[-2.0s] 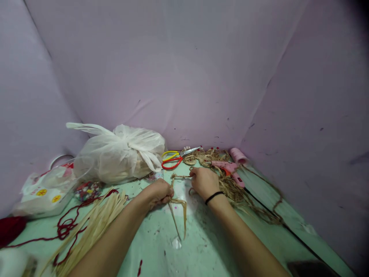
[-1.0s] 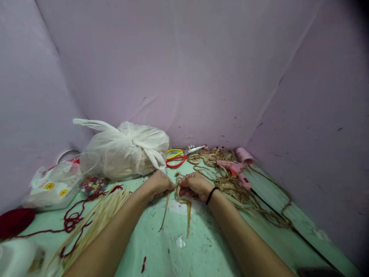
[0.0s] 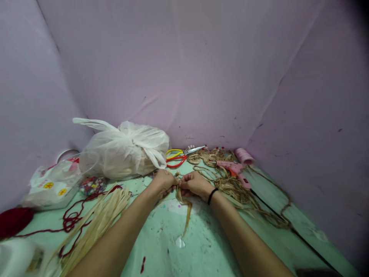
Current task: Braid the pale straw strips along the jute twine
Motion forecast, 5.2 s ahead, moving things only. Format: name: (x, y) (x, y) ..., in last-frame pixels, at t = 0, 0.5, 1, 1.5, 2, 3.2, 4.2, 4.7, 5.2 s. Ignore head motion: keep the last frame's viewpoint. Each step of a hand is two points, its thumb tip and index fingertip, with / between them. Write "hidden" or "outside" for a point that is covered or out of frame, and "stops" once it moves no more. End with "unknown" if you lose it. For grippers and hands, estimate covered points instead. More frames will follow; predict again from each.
left hand: (179, 182)/(176, 185) (179, 183)/(175, 186) (178, 184)/(176, 188) (179, 185)/(175, 186) (179, 185)/(175, 186) (178, 187)/(178, 190) (180, 189)/(182, 190) (179, 188)/(178, 190) (179, 187)/(174, 186)
right hand: (179, 187)/(180, 188) (183, 184)/(184, 187) (179, 187)/(182, 189) (184, 192)/(186, 193) (204, 172)/(200, 172) (181, 186)/(180, 186) (183, 189)/(182, 190) (184, 191)/(183, 192) (184, 193)/(182, 197)

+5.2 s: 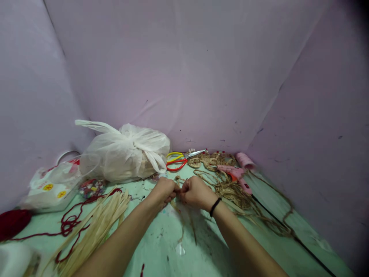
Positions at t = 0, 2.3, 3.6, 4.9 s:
braid of pale straw strips: (179, 200) (189, 207) (175, 199) (177, 199)
right hand: (184, 197)/(182, 202) (182, 193)/(182, 192) stops

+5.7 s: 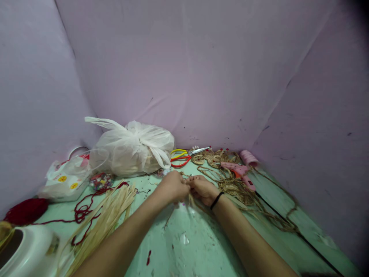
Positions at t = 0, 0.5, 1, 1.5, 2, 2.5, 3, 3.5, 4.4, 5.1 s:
braid of pale straw strips: (190, 196) (181, 192) (178, 193) (177, 195) (178, 197) (178, 197) (179, 197) (180, 195) (181, 195) (185, 195)
pale straw strip: hidden hidden hidden hidden hidden hidden (164, 218) (162, 205) hidden hidden
left hand: (185, 190)/(184, 195) (181, 188)/(180, 188) (182, 187)/(177, 186) (180, 188)/(177, 188) (141, 187)/(142, 188) (128, 199)/(134, 196) (172, 187)/(172, 190) (178, 187)/(180, 191) unknown
right hand: (185, 188)/(187, 187) (186, 191)/(184, 189) (184, 192)/(184, 197) (181, 187)/(183, 189) (182, 189)/(185, 191) (183, 189)/(184, 191) (183, 189)/(183, 190) (184, 189)/(184, 190) (185, 189)/(184, 189) (184, 188)/(185, 187)

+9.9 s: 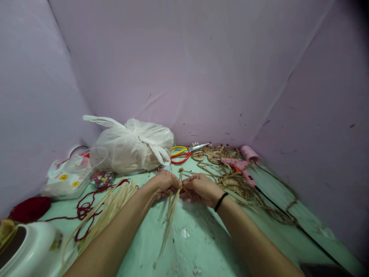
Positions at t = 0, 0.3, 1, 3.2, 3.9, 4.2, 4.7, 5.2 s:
braid of pale straw strips: (178, 193) (180, 194) (189, 199) (191, 199) (184, 189) stops
long pale straw strip: hidden hidden hidden (113, 210) (214, 213) (209, 209) (207, 213) (192, 212)
left hand: (181, 186)/(179, 187) (180, 189)/(177, 192) (182, 190)/(183, 191) (199, 192)/(198, 186) (183, 186)/(183, 189) (185, 185)/(183, 188) (188, 184)/(183, 188) (183, 189)/(182, 191)

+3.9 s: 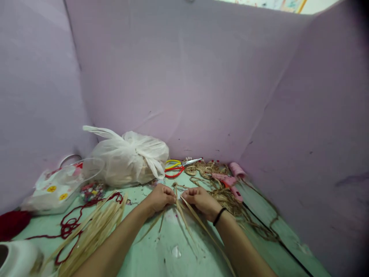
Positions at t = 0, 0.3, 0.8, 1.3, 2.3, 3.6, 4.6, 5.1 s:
braid of pale straw strips: (177, 205) (178, 204) (178, 204) (178, 205) (176, 201) (176, 206) (177, 209) (184, 209)
long pale straw strip: (206, 229) (201, 226) (199, 230) (185, 229) (158, 227) (163, 243) (169, 252) hidden
right hand: (180, 198)/(186, 202) (179, 199)/(181, 202) (181, 203)/(181, 205) (183, 205)/(181, 207) (179, 202)/(180, 200) (180, 203)/(183, 205) (181, 207)/(180, 207) (183, 207)/(183, 206)

